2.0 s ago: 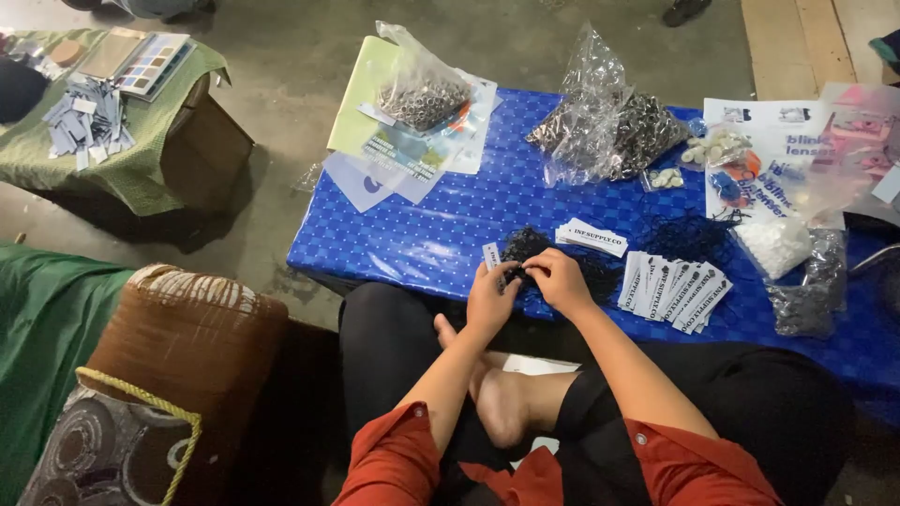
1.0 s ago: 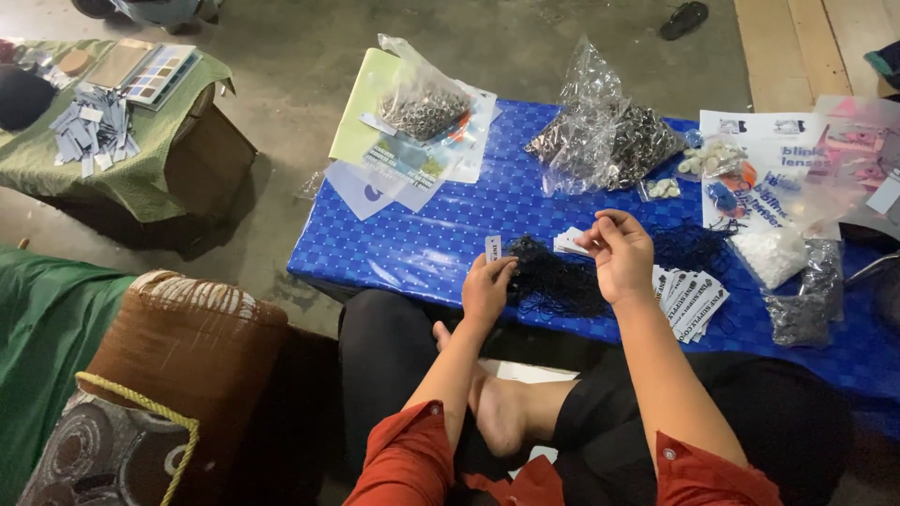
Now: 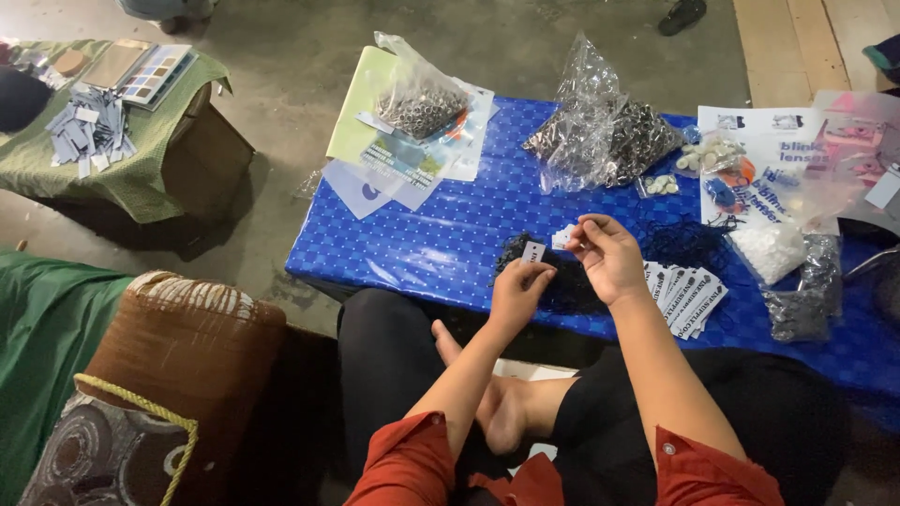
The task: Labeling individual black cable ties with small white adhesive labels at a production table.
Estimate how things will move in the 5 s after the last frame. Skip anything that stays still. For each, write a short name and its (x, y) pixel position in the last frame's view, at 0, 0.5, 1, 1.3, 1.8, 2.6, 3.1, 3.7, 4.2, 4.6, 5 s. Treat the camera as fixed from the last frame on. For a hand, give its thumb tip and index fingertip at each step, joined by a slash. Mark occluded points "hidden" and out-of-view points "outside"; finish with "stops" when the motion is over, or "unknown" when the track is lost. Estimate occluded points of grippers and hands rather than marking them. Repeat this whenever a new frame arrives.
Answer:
white printed label tag: (532, 256) (514, 255) (518, 258) (523, 262) (526, 267) (530, 274) (527, 272) (518, 272) (570, 283) (623, 282) (625, 279)
thin black tie string: (574, 238) (589, 236) (553, 253) (541, 276) (546, 257) (539, 264) (539, 266) (553, 251) (617, 247) (651, 245) (648, 243)
left hand: (550, 271)/(552, 268) (530, 275)/(531, 272) (534, 279)/(534, 276) (537, 283)/(537, 282) (524, 281)/(523, 267) (527, 287)/(531, 268) (525, 281)/(528, 270) (519, 276)/(525, 275) (560, 292)/(564, 279) (621, 296)/(622, 284) (618, 291)/(623, 273)
right hand: (587, 222)/(583, 219) (596, 219)/(591, 216) (553, 258)/(555, 243) (543, 287)/(538, 282) (548, 262)/(546, 263) (544, 268)/(537, 266) (544, 263)/(541, 257) (599, 222)/(599, 218) (668, 203)/(672, 202) (684, 207)/(686, 207) (675, 214)/(674, 213)

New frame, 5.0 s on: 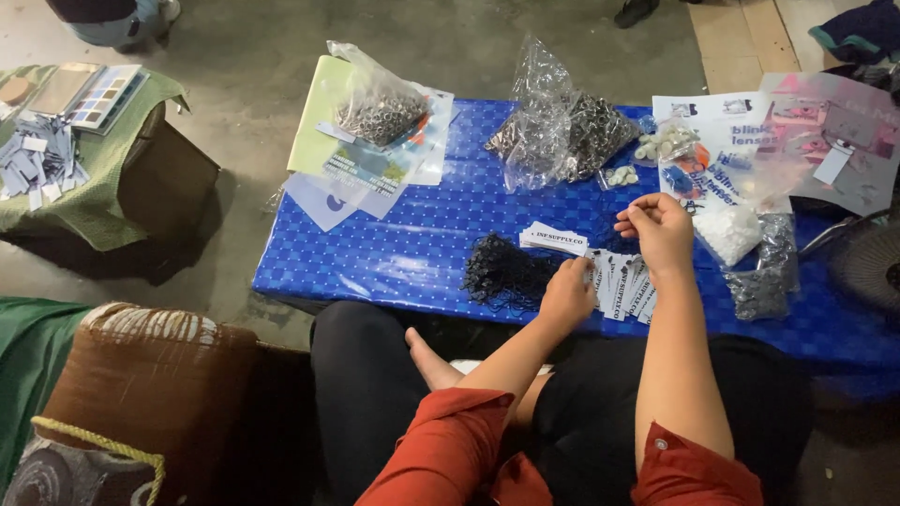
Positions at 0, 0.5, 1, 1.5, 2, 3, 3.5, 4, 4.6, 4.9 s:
white printed label tag: (557, 239) (557, 239) (557, 239) (557, 239) (557, 239) (551, 240) (513, 235) (465, 274) (472, 281) (476, 283)
thin black tie string: hidden hidden hidden hidden hidden hidden hidden hidden (513, 262) (543, 250)
left hand: (588, 286)/(590, 268) (588, 288)/(590, 263) (592, 289)/(592, 263) (509, 309)/(517, 291) (476, 292)/(481, 284) (478, 287)/(478, 286) (473, 284)/(475, 281) (468, 278)/(471, 288) (478, 283)/(479, 285) (480, 285)/(481, 289)
right hand: (632, 208)/(631, 207) (656, 197)/(655, 196) (627, 232)/(636, 217) (571, 251)/(574, 233) (572, 248)/(572, 235) (576, 248)/(573, 232) (525, 255)/(527, 231) (477, 293)/(480, 268) (533, 248)/(525, 239) (566, 231)/(563, 220)

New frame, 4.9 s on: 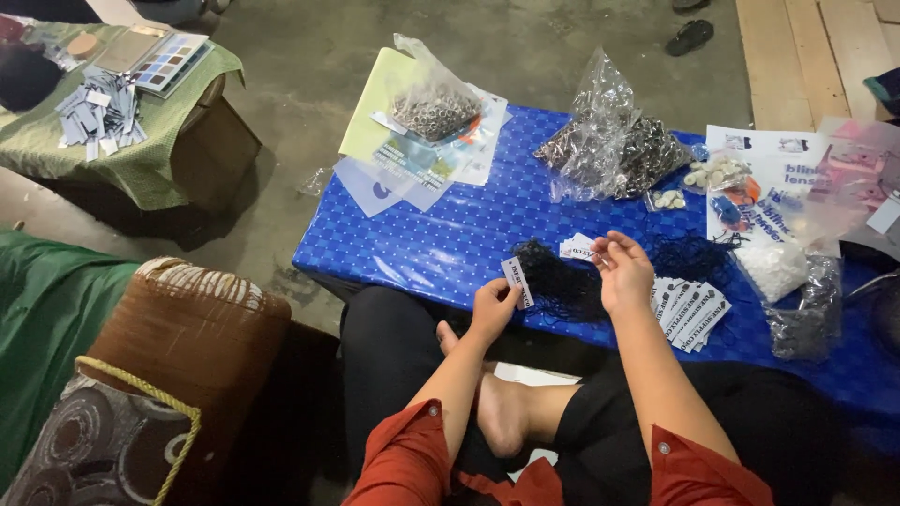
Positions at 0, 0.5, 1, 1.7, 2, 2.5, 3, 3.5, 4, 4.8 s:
white printed label tag: (517, 282) (513, 281) (518, 289) (534, 301) (533, 298) (528, 288) (513, 288) (514, 289) (533, 292) (637, 306)
thin black tie string: (586, 260) (588, 255) (555, 263) (539, 273) (538, 276) (536, 277) (527, 283) (550, 268) (588, 269) (713, 290)
left hand: (519, 286)/(519, 290) (513, 284)/(510, 274) (522, 294)/(511, 266) (536, 309)/(538, 278) (526, 308)/(532, 272) (520, 297)/(531, 271) (521, 285)/(517, 288) (525, 286)/(519, 288) (535, 292)/(536, 293) (622, 322)/(630, 319)
right hand: (612, 244)/(611, 232) (608, 237)/(612, 235) (558, 262)/(557, 257) (544, 279)/(542, 274) (543, 283)/(543, 275) (539, 277)/(539, 271) (530, 281)/(530, 273) (577, 247)/(578, 242) (641, 228)/(645, 225) (788, 282)/(793, 280)

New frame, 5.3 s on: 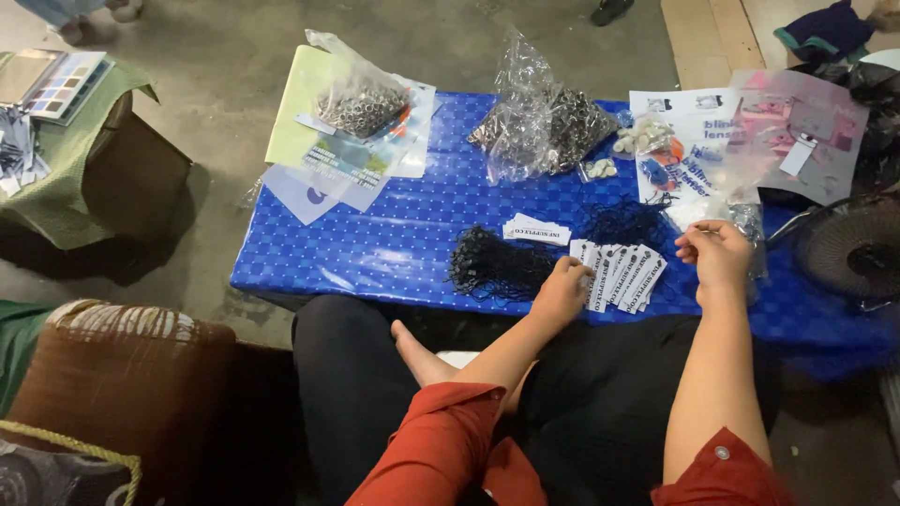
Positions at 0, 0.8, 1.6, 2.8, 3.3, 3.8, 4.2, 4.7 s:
white printed label tag: (539, 231) (539, 231) (539, 231) (495, 201) (423, 245) (466, 244) (474, 242) (498, 260)
left hand: (583, 285)/(591, 275) (594, 295)/(598, 277) (594, 291)/(597, 279) (500, 225)/(485, 213) (426, 263)/(435, 252) (465, 255)/(464, 251) (466, 259)/(466, 257) (490, 276)/(489, 271)
right hand: (688, 230)/(689, 228) (682, 229)/(680, 228) (662, 242)/(664, 227) (654, 241)/(651, 233) (526, 259)/(520, 260) (516, 268)/(516, 269) (520, 265)/(517, 267) (512, 274)/(501, 238)

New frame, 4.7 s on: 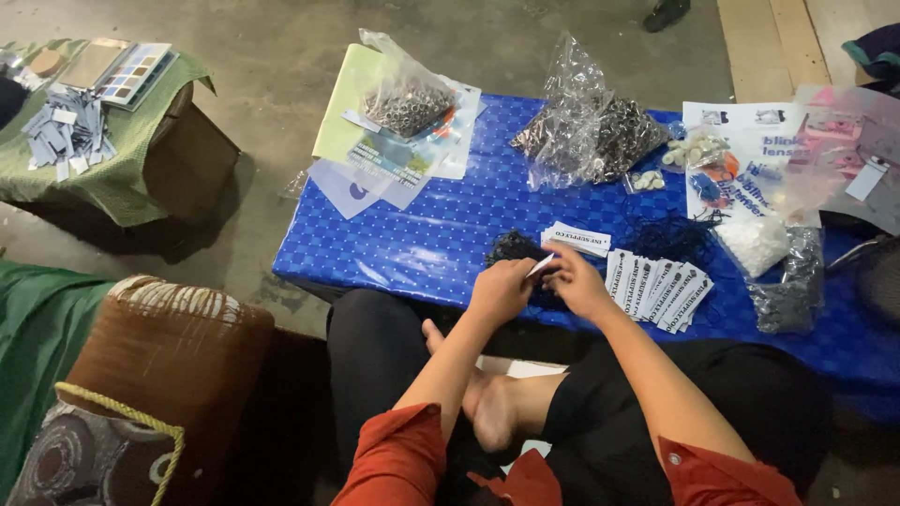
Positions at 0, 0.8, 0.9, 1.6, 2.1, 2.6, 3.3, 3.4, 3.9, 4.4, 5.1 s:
white printed label tag: (539, 266) (504, 264) (505, 265) (508, 267) (509, 269) (506, 267) (519, 276) (523, 272) (540, 277) (552, 278) (546, 286)
thin black tie string: hidden (546, 263) (547, 261) (554, 251) (573, 248) (613, 235) (587, 245) (582, 247) (553, 267) (558, 271) (566, 253)
left hand: (530, 281)/(530, 276) (502, 274)/(496, 271) (502, 274)/(497, 270) (517, 274)/(516, 260) (519, 276)/(522, 273) (516, 275)/(518, 273) (532, 281)/(531, 270) (524, 272)/(533, 268) (546, 283)/(551, 279) (549, 295)/(553, 290) (541, 278)/(548, 264)
right hand: (552, 281)/(543, 244) (551, 261)/(551, 263) (552, 260)/(552, 260) (558, 254)/(559, 252) (582, 248)/(581, 246) (620, 228)/(619, 230) (593, 245)/(594, 249) (581, 248)/(584, 251) (554, 266)/(560, 271) (554, 267)/(564, 277) (571, 250)/(566, 263)

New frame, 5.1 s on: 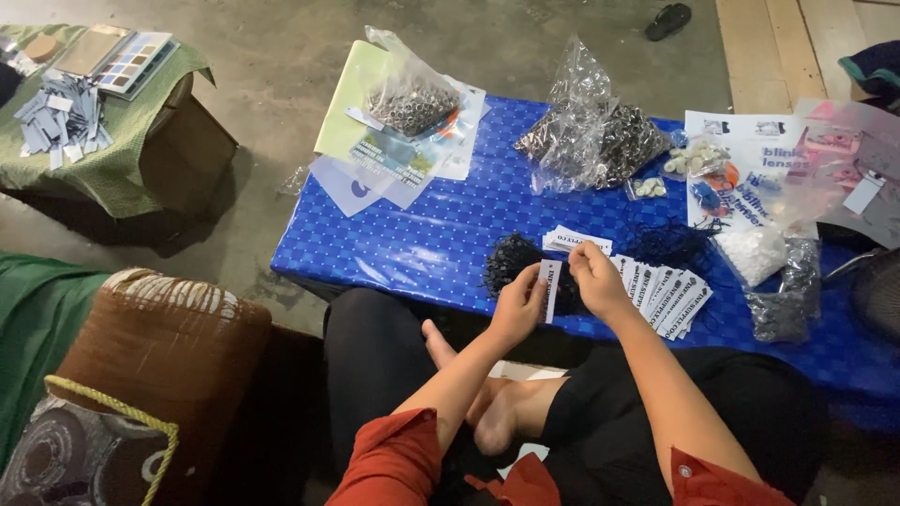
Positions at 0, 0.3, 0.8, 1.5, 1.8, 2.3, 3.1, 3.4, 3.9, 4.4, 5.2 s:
white printed label tag: (548, 290) (550, 293) (550, 296) (544, 310) (554, 303) (568, 307) (617, 283) (657, 276) (668, 296) (666, 301) hidden
thin black tie string: (568, 257) (555, 263) (551, 266) (544, 278) (535, 263) (515, 263) (582, 245) (644, 257) (671, 241) hidden hidden
left hand: (544, 282)/(552, 268) (550, 281)/(548, 261) (551, 289)/(551, 267) (544, 278)/(549, 278) (509, 263)/(515, 261) (467, 250)/(471, 248) (539, 241)/(542, 234) (617, 268)/(622, 263) (655, 230)/(663, 210) (579, 242)/(584, 210) (511, 284)/(519, 271)
right hand: (573, 254)/(568, 267) (553, 263)/(558, 268) (553, 267)/(556, 264) (541, 281)/(550, 282) (554, 274)/(562, 273) (562, 288)/(564, 276) (627, 269)/(624, 262) (666, 268)/(679, 256) (671, 285)/(682, 271) (663, 275)/(686, 266) (600, 263)/(604, 244)

